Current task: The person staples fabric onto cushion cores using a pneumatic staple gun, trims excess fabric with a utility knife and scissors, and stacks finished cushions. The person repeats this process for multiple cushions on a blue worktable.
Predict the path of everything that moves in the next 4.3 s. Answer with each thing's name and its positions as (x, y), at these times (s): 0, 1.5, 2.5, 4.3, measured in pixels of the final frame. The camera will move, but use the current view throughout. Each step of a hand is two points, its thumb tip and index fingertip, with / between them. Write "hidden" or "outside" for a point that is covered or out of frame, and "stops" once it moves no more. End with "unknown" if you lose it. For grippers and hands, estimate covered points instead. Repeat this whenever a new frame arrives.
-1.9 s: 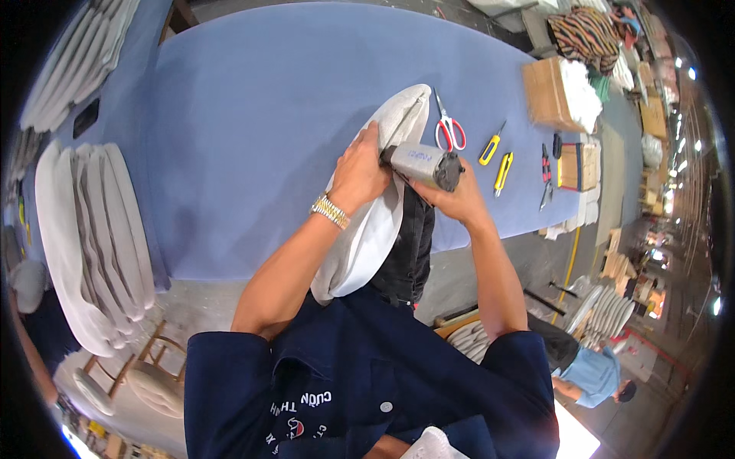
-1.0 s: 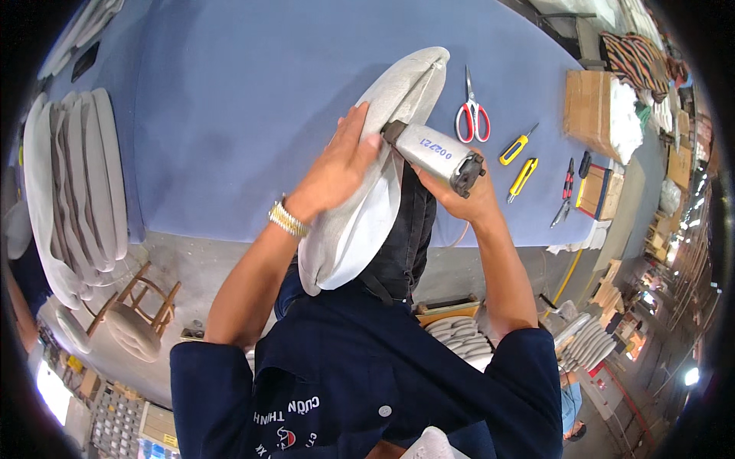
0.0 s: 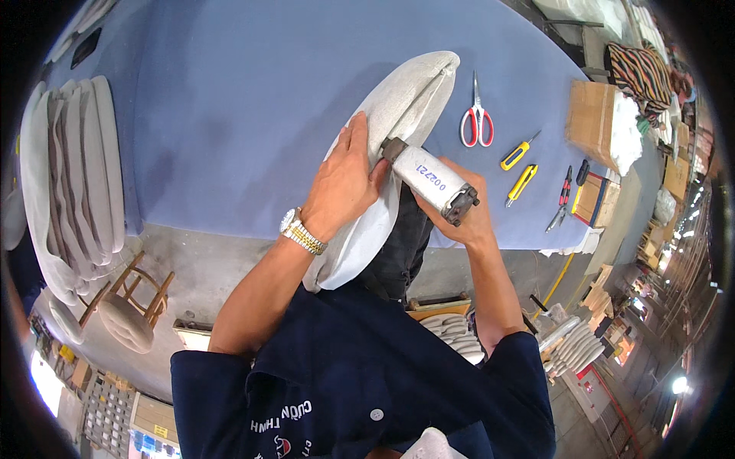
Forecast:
silver pneumatic staple gun: (430, 180) (423, 171) (421, 184) (413, 228)
left hand: (381, 166)/(357, 116) (370, 170)/(339, 123) (370, 179)/(344, 128) (367, 206)/(343, 136)
right hand: (417, 191)/(418, 171) (406, 191)/(412, 165) (411, 198)/(411, 177) (405, 258)/(408, 212)

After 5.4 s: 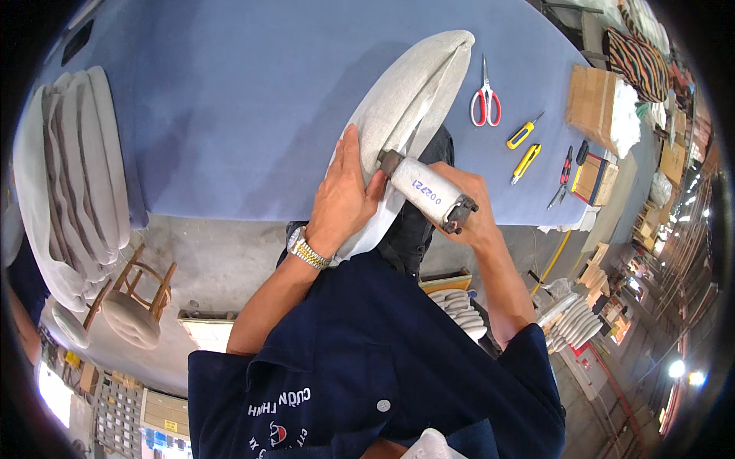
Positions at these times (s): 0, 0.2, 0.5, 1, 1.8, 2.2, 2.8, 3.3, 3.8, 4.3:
light gray fabric cushion: (393, 138) (393, 138) (393, 137) (394, 140) (394, 139) (401, 142) (369, 139) stops
silver pneumatic staple gun: (427, 192) (427, 193) (427, 194) (431, 211) (419, 216) (487, 182) (467, 176) stops
left hand: (380, 176)/(347, 129) (378, 180)/(347, 132) (379, 180)/(348, 131) (377, 191)/(352, 133) (378, 192)/(352, 127) (378, 174)/(349, 121) (339, 150)/(342, 92) (345, 157)/(350, 100) (344, 153)/(348, 96) (341, 152)/(344, 94)
right hand: (418, 211)/(422, 178) (420, 214)/(422, 179) (420, 216)/(420, 177) (421, 233)/(421, 193) (409, 241)/(413, 197) (464, 186)/(475, 176) (493, 405)/(491, 387) (465, 449)/(466, 439) (473, 457)/(478, 448) (478, 455)/(481, 448)

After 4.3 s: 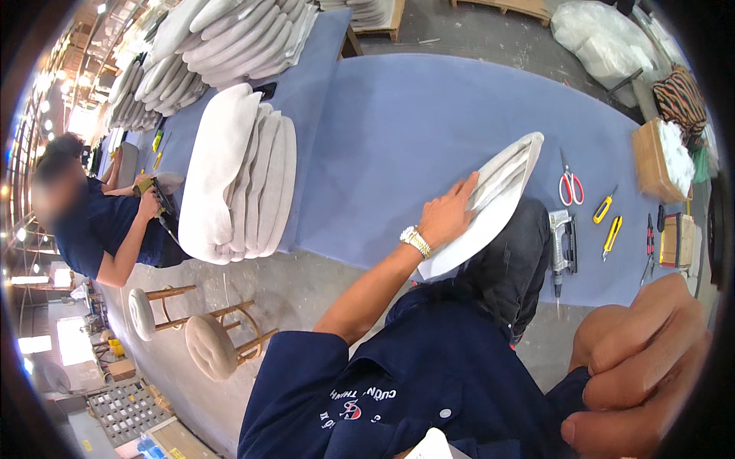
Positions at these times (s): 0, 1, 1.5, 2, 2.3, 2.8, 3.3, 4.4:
light gray fabric cushion: (486, 204) (502, 181) (505, 180) (499, 175) (491, 177) (509, 198) (496, 194) (483, 186)
left hand: (470, 212)/(471, 170) (511, 164)/(508, 138) (512, 158)/(506, 131) (511, 155)/(503, 124) (514, 161)/(497, 126) (490, 237)/(480, 192) (565, 389)/(585, 360) outside/(600, 436)
right hand: (599, 379)/(600, 358) (624, 345)/(622, 324) (622, 341)/(621, 321) (623, 284)/(621, 259) (538, 243)/(547, 259) (506, 207)/(512, 210) (498, 191)/(499, 212) (491, 176)/(488, 195)

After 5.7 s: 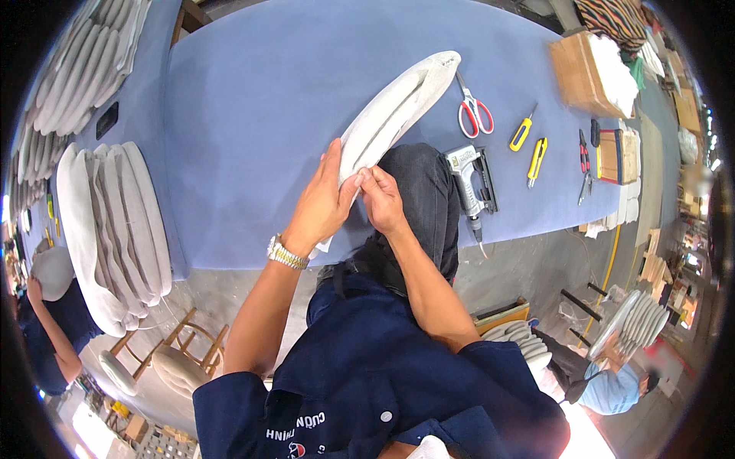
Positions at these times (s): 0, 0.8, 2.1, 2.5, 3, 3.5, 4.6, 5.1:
light gray fabric cushion: (381, 129) (378, 147) (367, 143) (357, 150) (367, 146) stops
silver pneumatic staple gun: (471, 181) (498, 164) (404, 184) (404, 190) (407, 197) (408, 207) (390, 199) (391, 203)
left hand: (357, 177)/(333, 141) (359, 172)/(325, 142) (352, 184)/(326, 141) (352, 191)/(325, 142) (353, 193)/(328, 144) (349, 192)/(325, 148) (345, 200)/(320, 160) (344, 201)/(319, 157)
right hand: (363, 169)/(349, 181) (479, 184)/(489, 172) (394, 212)/(392, 194) (394, 222)/(390, 201) (395, 224)/(395, 203) (399, 240)/(392, 211) (377, 223)/(376, 203) (379, 230)/(379, 207)

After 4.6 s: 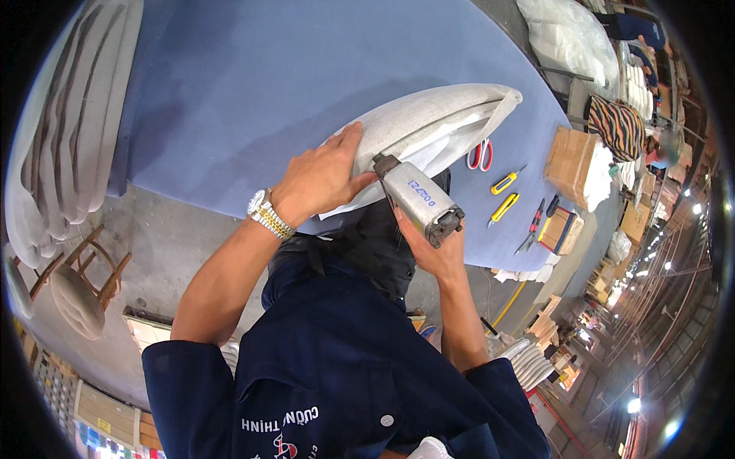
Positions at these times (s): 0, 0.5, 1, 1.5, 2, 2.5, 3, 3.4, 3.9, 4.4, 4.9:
silver pneumatic staple gun: (420, 200) (419, 204) (413, 202) (413, 217) (407, 207) (396, 211) (397, 208) (395, 219) (384, 205) (382, 223) (383, 214)
left hand: (366, 178)/(356, 126) (364, 178)/(360, 123) (355, 184)/(358, 122) (353, 189)/(363, 127) (354, 202)/(351, 127) (347, 188)/(342, 130) (345, 188)/(338, 127) (339, 198)/(340, 134) (337, 198)/(335, 131) (327, 203)/(343, 141) (330, 195)/(330, 132)
right hand: (397, 216)/(403, 197) (396, 223)/(404, 202) (388, 224)/(395, 201) (391, 240)/(397, 215) (385, 224)/(389, 208) (378, 232)/(384, 208) (376, 230)/(383, 206) (376, 240)/(381, 215) (367, 231)/(374, 204) (365, 241)/(370, 214) (365, 239)/(371, 211)

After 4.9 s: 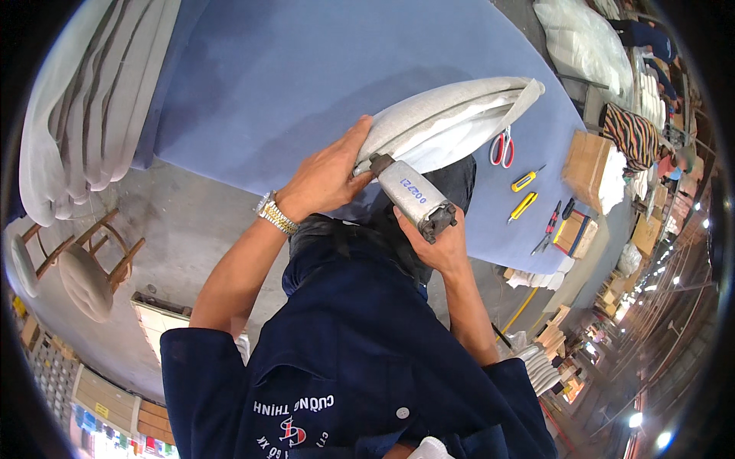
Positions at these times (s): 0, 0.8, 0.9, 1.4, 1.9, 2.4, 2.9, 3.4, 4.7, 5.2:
light gray fabric cushion: (443, 124) (443, 128) (447, 126) (440, 153) (449, 156) (438, 148) (447, 157) (439, 124) (432, 152) (448, 164)
silver pneumatic staple gun: (415, 196) (416, 209) (472, 220) (476, 200) stops
yellow utility knife: (523, 207) (523, 207) (523, 207) (523, 207) (523, 207) (523, 207) (523, 207) (523, 207) (523, 207) (531, 221)
left hand: (364, 177)/(367, 116) (363, 182)/(365, 120) (373, 180)/(365, 121) (393, 226)/(391, 167) (385, 218)/(388, 164) (359, 197)/(356, 150) (364, 181)/(364, 143) (383, 126)/(429, 76) (410, 219)/(395, 170) (468, 150)/(470, 118)
right hand: (397, 220)/(404, 193) (407, 224)/(419, 201) (448, 229)/(462, 212) (485, 190)/(497, 181) outside outside (501, 156)/(503, 164) (453, 95)/(490, 95) (506, 203)/(514, 210) (527, 206)/(522, 205)

